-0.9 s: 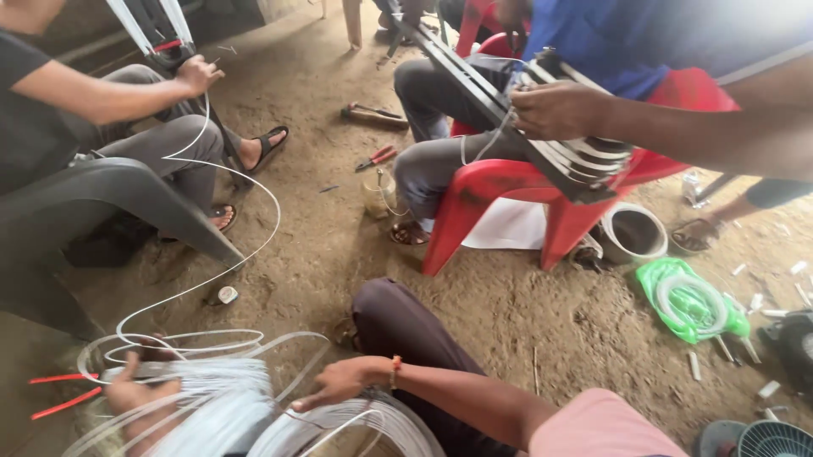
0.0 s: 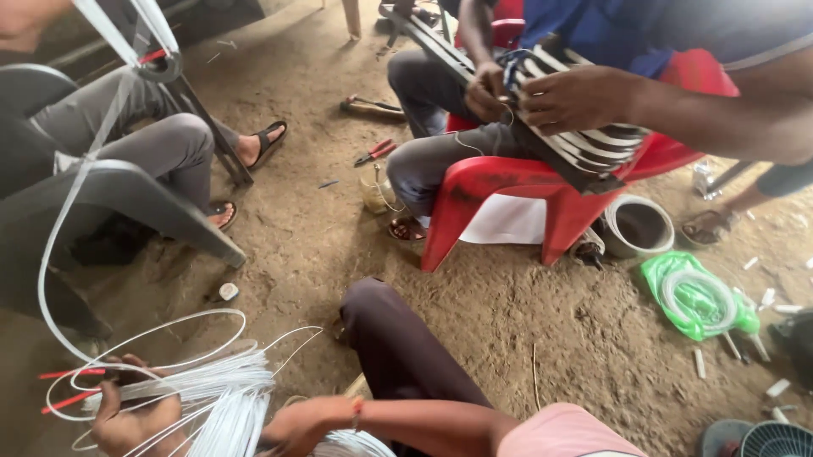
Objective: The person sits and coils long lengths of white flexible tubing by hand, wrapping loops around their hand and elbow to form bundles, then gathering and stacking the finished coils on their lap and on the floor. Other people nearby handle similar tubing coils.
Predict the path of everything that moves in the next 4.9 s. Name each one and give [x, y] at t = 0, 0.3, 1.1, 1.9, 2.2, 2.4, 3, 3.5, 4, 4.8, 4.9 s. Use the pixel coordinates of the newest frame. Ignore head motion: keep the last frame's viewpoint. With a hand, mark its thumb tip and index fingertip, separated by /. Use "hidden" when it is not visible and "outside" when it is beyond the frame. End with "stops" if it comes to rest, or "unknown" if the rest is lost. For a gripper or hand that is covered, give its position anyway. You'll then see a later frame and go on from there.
large coil of white tubing: [216, 404] [220, 439] [213, 446] [215, 456] outside outside [237, 456] [233, 454] [226, 450] outside outside
left hand: [97, 371]/[103, 350] [153, 352]/[159, 343] [171, 367]/[184, 351] [185, 359]/[204, 340] [180, 363]/[196, 347] [181, 362]/[195, 345] [191, 360]/[199, 359] [198, 355]/[210, 349] [194, 360]/[204, 355] [210, 356]/[215, 349] [212, 357]/[216, 351]
right hand: outside/[259, 451] [275, 296]/[282, 298] [219, 324]/[222, 329] [223, 339]/[225, 335] [221, 340]/[227, 341] [221, 337]/[224, 341] [316, 231]/[306, 236] [268, 276]/[272, 271] [243, 342]/[238, 326] [254, 338]/[254, 333] [248, 346]/[246, 343]

